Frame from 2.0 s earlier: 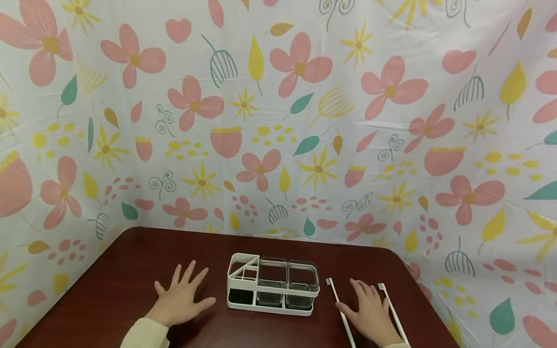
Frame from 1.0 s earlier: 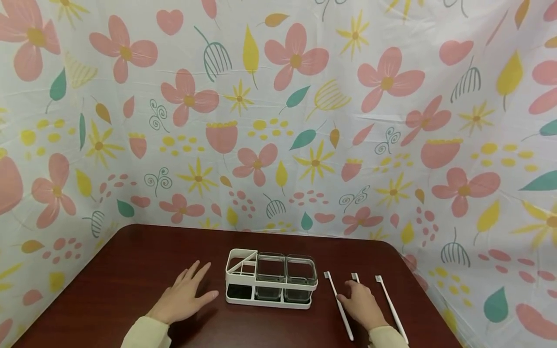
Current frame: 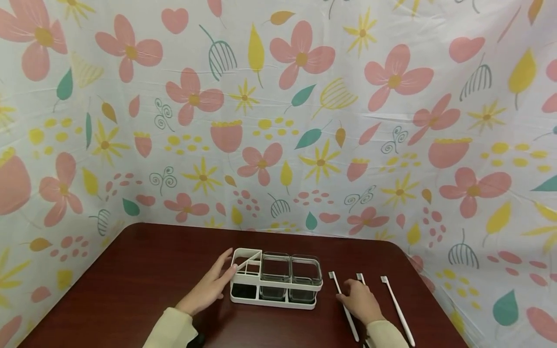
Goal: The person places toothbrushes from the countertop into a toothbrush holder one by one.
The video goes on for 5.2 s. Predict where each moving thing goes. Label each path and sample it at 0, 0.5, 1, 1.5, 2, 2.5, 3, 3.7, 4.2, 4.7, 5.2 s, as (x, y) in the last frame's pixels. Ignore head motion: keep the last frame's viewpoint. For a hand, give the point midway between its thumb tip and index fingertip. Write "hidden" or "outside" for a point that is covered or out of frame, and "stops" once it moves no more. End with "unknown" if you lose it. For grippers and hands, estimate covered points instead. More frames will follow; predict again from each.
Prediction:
white toothbrush: (344, 305) (344, 305) (346, 306) (347, 299) (346, 290) (346, 283) (345, 279) (344, 270) (339, 260) (332, 248) (322, 239)
right hand: (349, 291) (349, 292) (353, 292) (354, 286) (354, 276) (355, 270) (354, 266) (351, 259) (348, 249) (341, 236) (330, 225)

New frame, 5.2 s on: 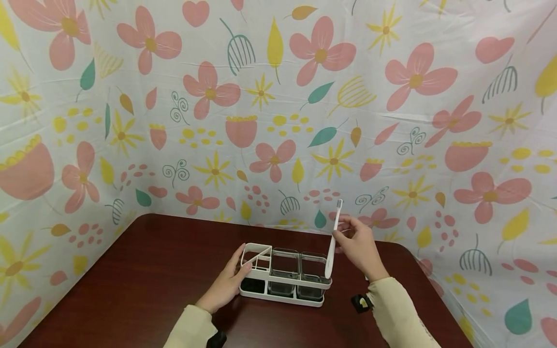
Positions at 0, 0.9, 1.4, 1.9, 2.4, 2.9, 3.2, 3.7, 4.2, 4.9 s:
white toothbrush: (333, 239) (314, 229) (303, 228) (290, 227) (279, 228) (272, 235) (269, 242) (267, 249) (265, 253) (263, 258)
right hand: (342, 225) (324, 214) (315, 212) (302, 212) (290, 214) (282, 224) (280, 231) (275, 238) (275, 244) (273, 249)

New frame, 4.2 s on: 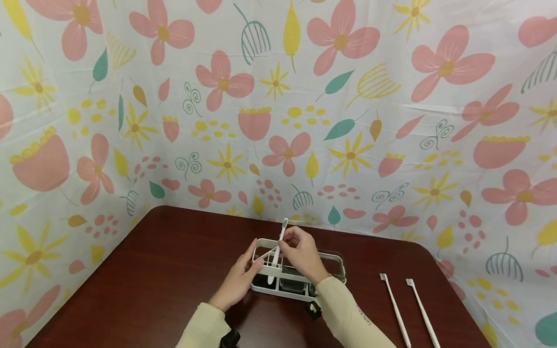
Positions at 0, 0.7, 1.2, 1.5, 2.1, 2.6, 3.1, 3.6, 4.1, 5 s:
right hand: (288, 241) (286, 246) (286, 248) (286, 249) (283, 250) (279, 249) (281, 244) (296, 235) (341, 233) (369, 249)

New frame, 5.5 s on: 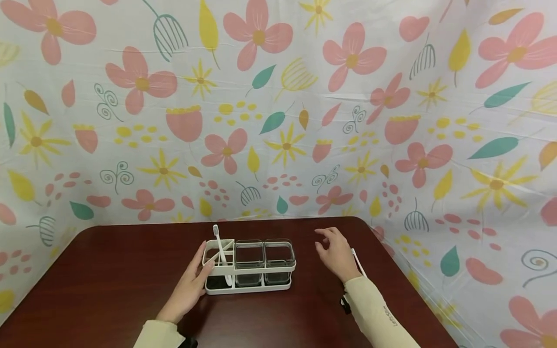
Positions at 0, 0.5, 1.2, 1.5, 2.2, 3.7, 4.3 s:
white toothbrush: (342, 279) (342, 279) (342, 279) (342, 279) (342, 278) (345, 272) (345, 263)
right hand: (324, 237) (337, 247) (347, 265) (347, 270) (346, 270) (349, 259) (349, 249)

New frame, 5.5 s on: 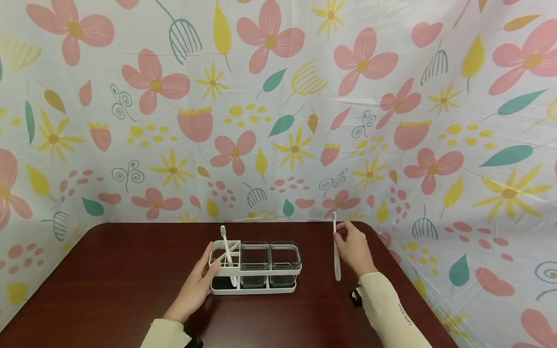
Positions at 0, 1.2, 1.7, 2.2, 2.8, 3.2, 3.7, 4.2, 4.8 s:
white toothbrush: (336, 246) (316, 224) (310, 217) (297, 215) (277, 215) (268, 218) (260, 222) (254, 224) (249, 228)
right hand: (344, 232) (327, 211) (321, 206) (311, 204) (292, 205) (283, 207) (274, 210) (270, 212) (264, 217)

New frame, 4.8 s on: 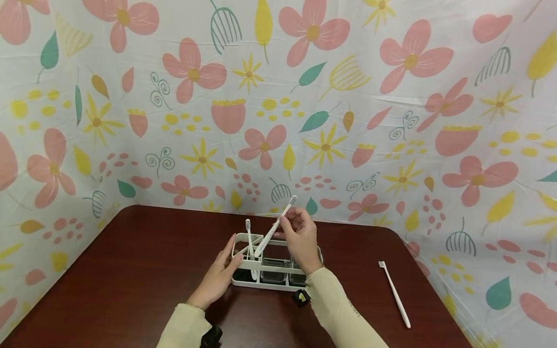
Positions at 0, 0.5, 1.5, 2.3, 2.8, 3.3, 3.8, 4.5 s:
white toothbrush: (276, 225) (271, 230) (258, 242) (253, 252) stops
right hand: (291, 216) (286, 219) (267, 232) (261, 242) (260, 245) (258, 247) (258, 245) (263, 244)

